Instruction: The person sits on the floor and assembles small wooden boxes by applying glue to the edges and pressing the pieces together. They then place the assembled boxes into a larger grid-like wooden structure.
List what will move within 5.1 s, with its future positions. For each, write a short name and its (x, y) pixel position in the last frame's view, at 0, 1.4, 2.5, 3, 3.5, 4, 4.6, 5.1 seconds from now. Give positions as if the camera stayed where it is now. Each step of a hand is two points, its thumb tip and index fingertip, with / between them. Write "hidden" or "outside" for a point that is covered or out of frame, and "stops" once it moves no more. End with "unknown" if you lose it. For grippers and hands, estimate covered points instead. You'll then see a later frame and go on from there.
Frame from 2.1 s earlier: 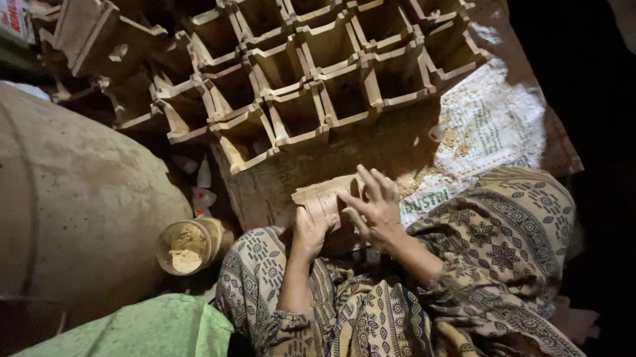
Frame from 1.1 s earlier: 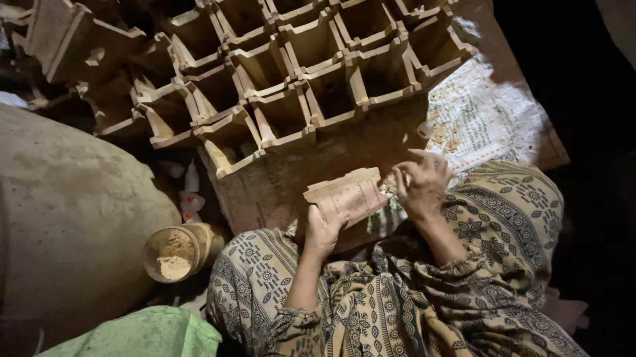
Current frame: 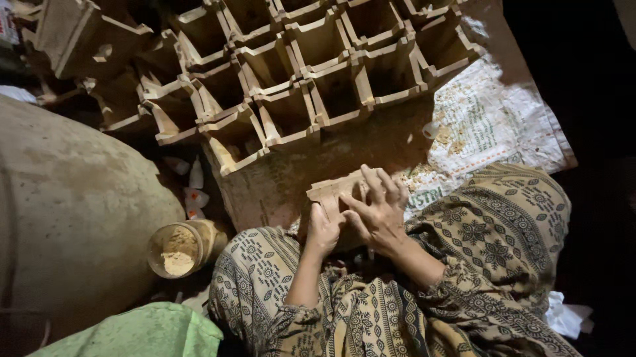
left hand: (346, 215)/(330, 217) (343, 215)/(326, 212) (351, 209)/(332, 205) (343, 210)/(328, 200) (345, 217)/(328, 205) (346, 218)/(332, 209) (335, 222)/(328, 211) (342, 218)/(325, 206)
right hand: (343, 211)/(344, 196) (368, 179)/(366, 168) (344, 170)/(343, 159) (426, 186)/(423, 178) (410, 178)/(405, 176) (344, 189)/(344, 180) (333, 175)/(333, 171) (377, 154)/(375, 150)

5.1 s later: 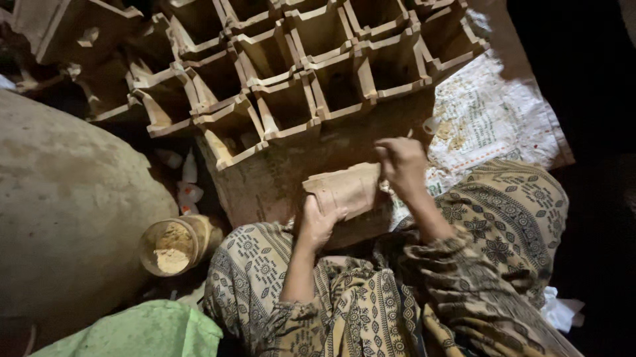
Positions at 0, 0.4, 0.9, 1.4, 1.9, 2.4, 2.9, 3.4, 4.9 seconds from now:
small wooden box: (345, 194) (335, 190) (339, 190) (332, 190) (335, 192) (334, 190) (334, 191) (336, 192) (339, 192)
left hand: (342, 214)/(324, 202) (337, 209)/(318, 195) (333, 213)/(320, 199) (328, 212)/(319, 196) (329, 212)/(319, 197) (329, 209)/(317, 195) (331, 209)/(317, 198) (333, 210)/(315, 201) (339, 208)/(320, 202)
right hand: (378, 150)/(376, 145) (399, 165)/(407, 159) (377, 157)/(378, 159) (309, 209)/(301, 185) (305, 217)/(294, 189) (310, 216)/(301, 196) (307, 216)/(297, 194) (308, 215)/(300, 186) (409, 164)/(404, 162)

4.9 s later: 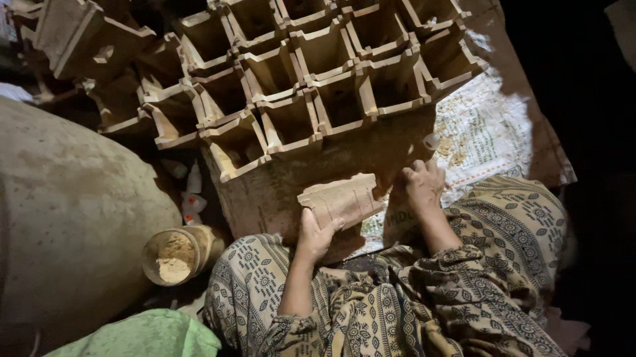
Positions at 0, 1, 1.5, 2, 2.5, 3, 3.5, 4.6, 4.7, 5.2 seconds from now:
left hand: (341, 221)/(322, 214) (339, 219)/(322, 213) (338, 222)/(323, 216) (326, 230)/(318, 222) (342, 218)/(320, 210) (344, 222)/(322, 214) (330, 231)/(315, 203) (323, 236)/(322, 218) (324, 234)/(321, 216) (327, 232)/(310, 203)
right hand: (410, 177)/(405, 176) (372, 177)/(370, 167) (344, 213)/(345, 190) (325, 219)/(321, 196) (393, 194)/(390, 172) (406, 194)/(406, 196) (328, 196)/(316, 194) (334, 210)/(319, 200) (336, 210)/(318, 205) (330, 211)/(314, 203)

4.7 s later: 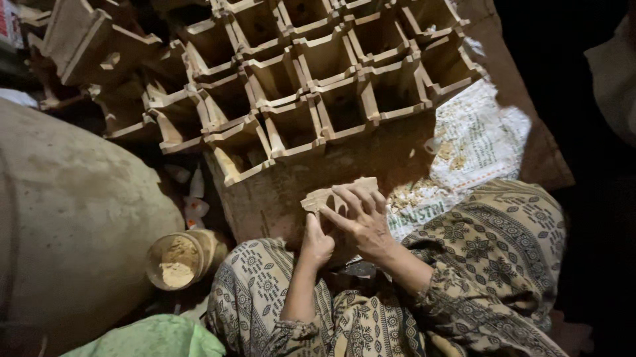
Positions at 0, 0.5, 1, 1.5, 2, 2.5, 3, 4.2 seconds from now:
left hand: (327, 237)/(324, 220) (330, 236)/(312, 207) (331, 233)/(324, 218) (328, 237)/(312, 211) (343, 226)/(324, 217) stops
right hand: (339, 213)/(321, 208) (333, 215)/(317, 206) (327, 218)/(317, 199) (323, 191)/(317, 180) (398, 174)/(392, 162) (397, 185)/(396, 188) (392, 187)/(388, 181) (406, 191)/(404, 178)

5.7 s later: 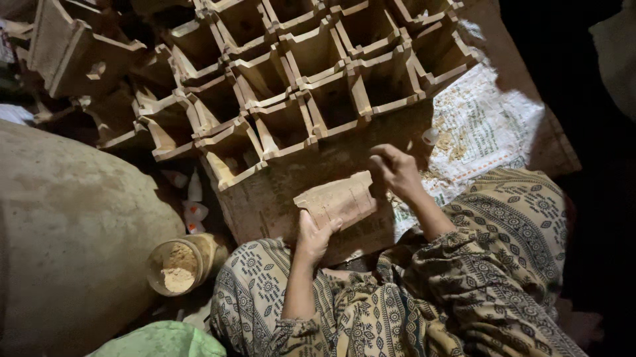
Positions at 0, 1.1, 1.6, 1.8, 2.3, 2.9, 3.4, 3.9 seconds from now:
small wooden box: (337, 204) (336, 205) (337, 202) (338, 199) (335, 204) (303, 206) (336, 208) (334, 210)
left hand: (343, 219)/(323, 212) (341, 220)/(322, 215) (341, 219)/(324, 212) (340, 215)/(319, 202) (335, 218)/(317, 197) (308, 221)/(289, 209) (338, 224)/(318, 217) (334, 223)/(318, 218)
right hand: (373, 163)/(369, 157) (359, 188)/(364, 178) (373, 156)/(372, 149) (396, 167)/(400, 167) (432, 74)/(444, 32) (400, 179)/(396, 177) (385, 176)/(385, 174) (356, 192)/(354, 165)

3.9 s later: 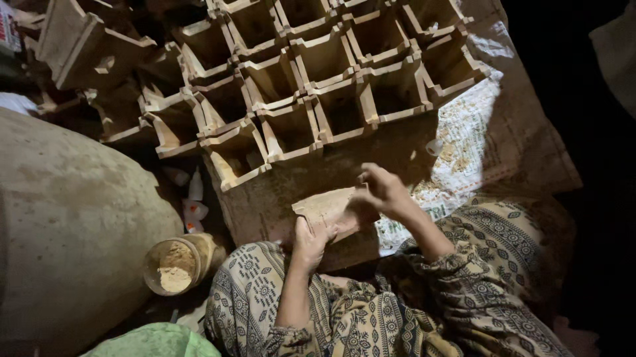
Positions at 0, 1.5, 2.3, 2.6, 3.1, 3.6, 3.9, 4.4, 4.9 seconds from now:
small wooden box: (335, 215) (332, 215) (335, 212) (329, 211) (338, 214) (336, 215) (335, 215) (322, 208) (341, 212)
left hand: (335, 228)/(318, 222) (339, 225)/(319, 224) (335, 227)/(317, 224) (340, 224)/(315, 217) (342, 230)/(323, 224) (331, 232)/(322, 227) (333, 237)/(324, 228) (326, 222)/(305, 217) (343, 230)/(325, 222)
right hand: (358, 198)/(358, 171) (346, 193)/(346, 188) (411, 189)/(411, 181) (406, 197)/(396, 193) (370, 198)/(365, 191) (335, 194)/(330, 186) (333, 182)/(331, 175) (414, 194)/(406, 188) (372, 190)/(371, 187)

